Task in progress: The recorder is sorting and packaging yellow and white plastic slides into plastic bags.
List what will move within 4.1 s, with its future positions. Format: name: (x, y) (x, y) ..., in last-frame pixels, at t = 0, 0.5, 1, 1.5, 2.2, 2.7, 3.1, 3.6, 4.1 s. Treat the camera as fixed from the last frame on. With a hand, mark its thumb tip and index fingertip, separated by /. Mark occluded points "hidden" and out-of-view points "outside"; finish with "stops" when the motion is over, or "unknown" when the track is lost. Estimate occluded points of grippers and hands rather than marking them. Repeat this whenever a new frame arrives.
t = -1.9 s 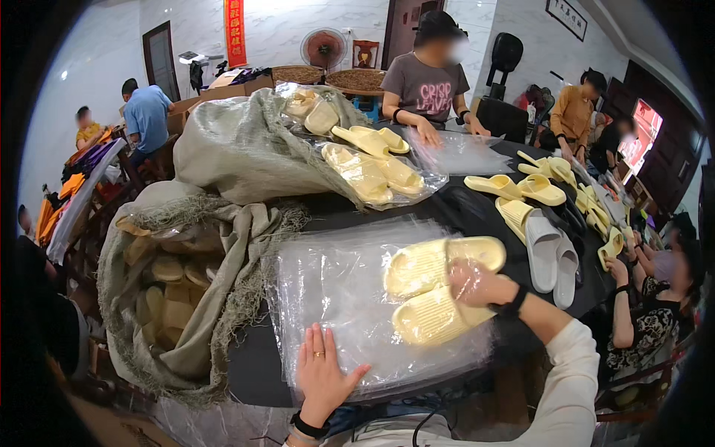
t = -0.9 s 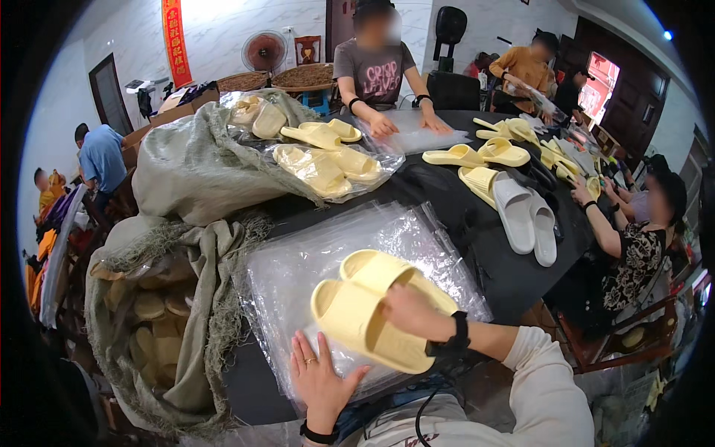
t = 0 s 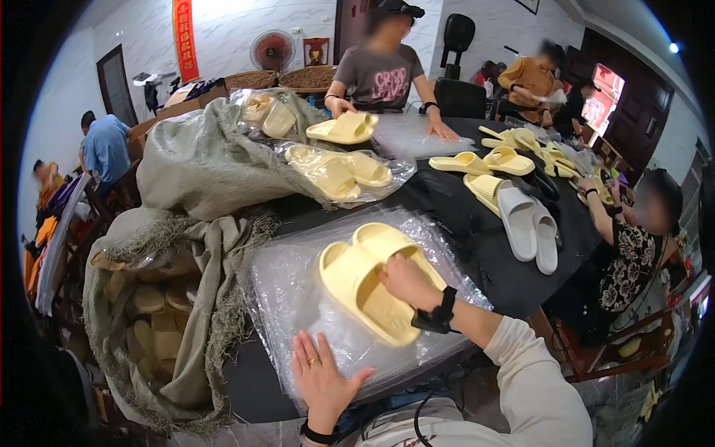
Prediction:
pair of yellow slides: (380, 279) (488, 222) (531, 192) stops
pair of yellow slides: hidden hidden hidden hidden hidden hidden (150, 316) (174, 248) (335, 285)
clear plastic bag: hidden hidden hidden hidden hidden hidden (149, 312) (167, 234) (353, 281)
left hand: (371, 370)/(317, 338) (363, 368)/(316, 336) (363, 370)/(311, 341) (372, 364)/(321, 334) (154, 314)/(154, 309) (155, 295)/(161, 304) (113, 310)/(127, 318) (108, 306)/(107, 273) (268, 340)/(257, 320)
right hand: (381, 273)/(391, 270) (495, 211)/(493, 206) (478, 197)/(478, 185) (343, 318)/(332, 301) (349, 327)/(334, 306) (350, 328)/(339, 306) (341, 337)/(328, 315) (342, 303)/(338, 280) (423, 249)/(406, 240)

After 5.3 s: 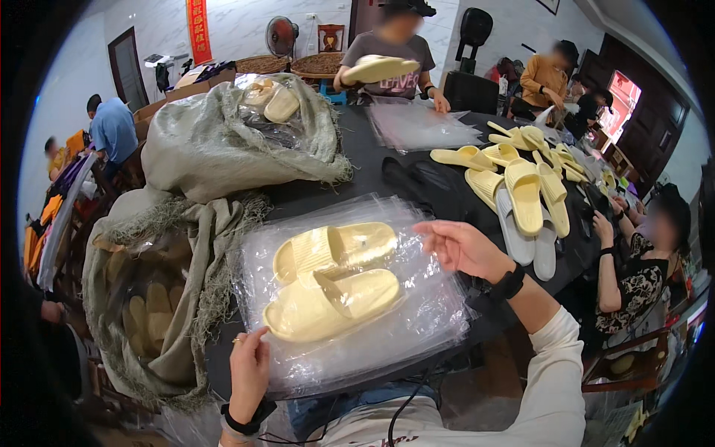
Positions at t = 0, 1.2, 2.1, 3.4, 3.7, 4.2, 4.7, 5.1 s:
pair of yellow slides: (333, 279) (423, 259) (348, 296) (424, 206) (510, 158) (493, 163) stops
left hand: (265, 350)/(264, 334) (321, 349)/(281, 321) (325, 352)/(285, 323) (325, 354)/(280, 324) (322, 355)/(283, 320) (324, 353)/(282, 323) (317, 353)/(280, 325) (136, 276)/(144, 276)
right hand: (438, 229)/(418, 231) (421, 258)/(416, 249) (355, 301)/(344, 306) (438, 199)/(443, 198) (518, 149)/(519, 153) (379, 235)/(370, 224) (323, 301)/(316, 295) (324, 299)/(317, 292)

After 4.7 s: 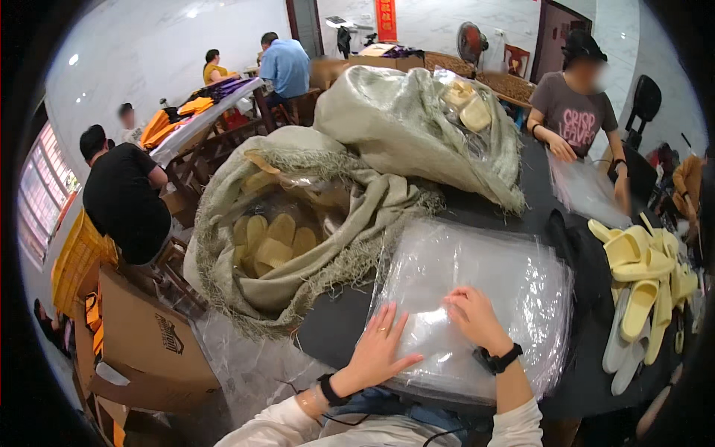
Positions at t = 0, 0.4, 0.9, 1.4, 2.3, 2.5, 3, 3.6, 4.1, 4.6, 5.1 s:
bagged pair of white slides: hidden hidden hidden hidden (455, 161) (539, 165) (623, 133) (557, 116) (469, 130) (496, 158) (496, 158)
pair of white slides: hidden hidden hidden hidden (386, 248) (412, 282) (442, 239) (496, 249) (547, 279) (538, 273) (535, 267)
clear plastic bag: hidden hidden hidden hidden (406, 247) (437, 289) (464, 257) (507, 246) (571, 300) (564, 298) (561, 294)
green woven sack: (290, 229) (290, 229) (290, 229) (290, 229) (290, 229) (290, 229) (290, 229) (290, 229) (290, 229) (290, 229) (306, 223)
left hand: (421, 353)/(405, 312) (290, 203)/(294, 206) (294, 177)/(298, 180) (284, 166)/(289, 167) (265, 143)/(283, 140) (291, 153)/(315, 150) (483, 80)/(496, 76) (464, 93)/(470, 94) (411, 151)/(408, 161) (446, 283)/(444, 271) (357, 182)/(353, 184)
right hand: (452, 311)/(448, 303) (453, 309)/(451, 301) (449, 313)/(446, 305) (445, 315)/(442, 306) (450, 295)/(445, 287) (473, 278)/(463, 269) (497, 269)/(466, 261) (528, 271)/(517, 257) (529, 276)/(521, 269) (530, 277)/(518, 266) (535, 278)/(522, 269)

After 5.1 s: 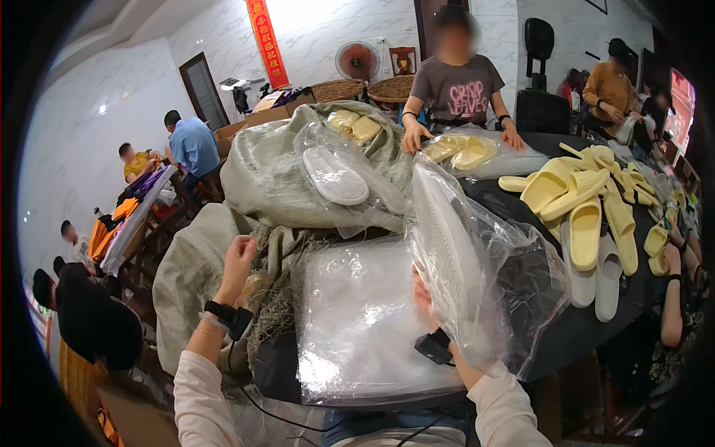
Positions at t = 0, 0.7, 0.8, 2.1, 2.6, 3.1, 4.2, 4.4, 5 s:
pair of white slides: (449, 251) (450, 258) (449, 258) (339, 283) (393, 300) (393, 300) (379, 298) (398, 296) (582, 233)
clear plastic bag: (483, 266) (484, 271) (483, 271) (369, 296) (408, 303) (409, 306) (395, 304) (404, 308) (411, 308)
left hand: (255, 242)/(255, 244) (176, 232)/(181, 237) (165, 234)/(170, 238) (268, 294)/(296, 278) (305, 373)/(283, 345) (344, 372)/(325, 347) (349, 369)/(329, 347) (349, 370)/(329, 347) (344, 376)/(329, 353)
right hand: (449, 262)/(430, 260) (439, 270)/(420, 271) (438, 268)/(418, 269) (489, 270)/(449, 272) (510, 284)/(489, 284) (521, 296)/(511, 296) (391, 296)/(394, 288) (418, 298)/(415, 289) (609, 232)/(606, 220)

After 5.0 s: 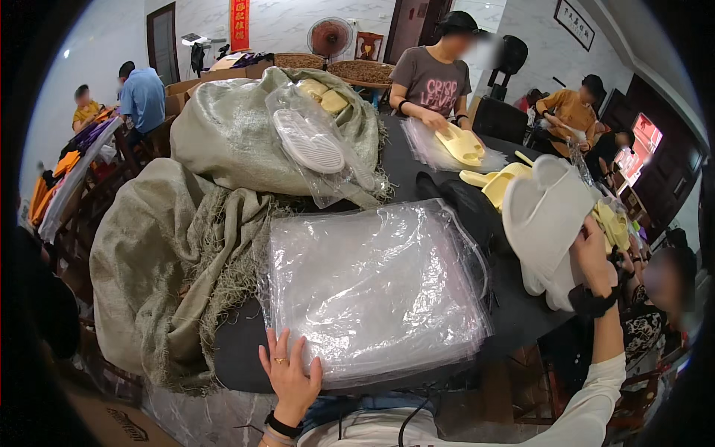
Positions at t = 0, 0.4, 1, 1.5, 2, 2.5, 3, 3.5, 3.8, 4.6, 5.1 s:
pair of white slides: (547, 227) (331, 310) (399, 254) (508, 214) (562, 199) stops
green woven sack: (177, 270) (177, 270) (177, 270) (177, 270) (177, 270) (177, 270) (169, 271) (165, 274) (176, 270) (169, 256) (182, 269)
left hand: (313, 361)/(294, 337) (319, 363)/(313, 341) unknown
right hand: (568, 230)/(566, 219) (347, 317)/(341, 300) (406, 244)/(414, 243) (524, 206)/(523, 201) (507, 199)/(510, 188) (326, 297)/(318, 291) (327, 301)/(317, 299) (329, 300)/(319, 299) (309, 318)/(299, 310) (237, 207)/(210, 188) (243, 210)/(232, 202)

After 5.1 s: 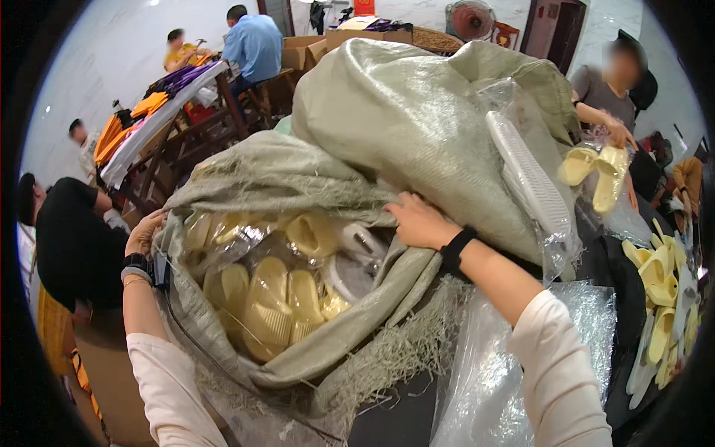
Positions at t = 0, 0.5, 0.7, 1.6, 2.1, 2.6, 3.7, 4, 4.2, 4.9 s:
bagged pair of white slides: (357, 263) (357, 263) (357, 263) (357, 263) (335, 234) (282, 163) (542, 347) (546, 352) (545, 350) (549, 366)
green woven sack: (296, 277) (277, 281) (269, 287) (290, 314) stops
left hand: (165, 218)/(168, 209) (274, 326)/(273, 311) (247, 399)/(242, 369) (249, 336)/(261, 310) (326, 277)/(334, 275) (225, 17)/outside (453, 394)/(441, 375) (436, 395)/(424, 388) (444, 398)/(435, 403) (477, 419)/(472, 388)
right hand: (406, 226)/(389, 209) (318, 371)/(308, 339) (352, 331)/(331, 326) (444, 382)/(412, 379) (526, 384)/(538, 356) (491, 394)/(504, 364) (621, 394)/(620, 374) (586, 405)/(591, 387) (579, 411)/(584, 389) (579, 404)/(584, 375)

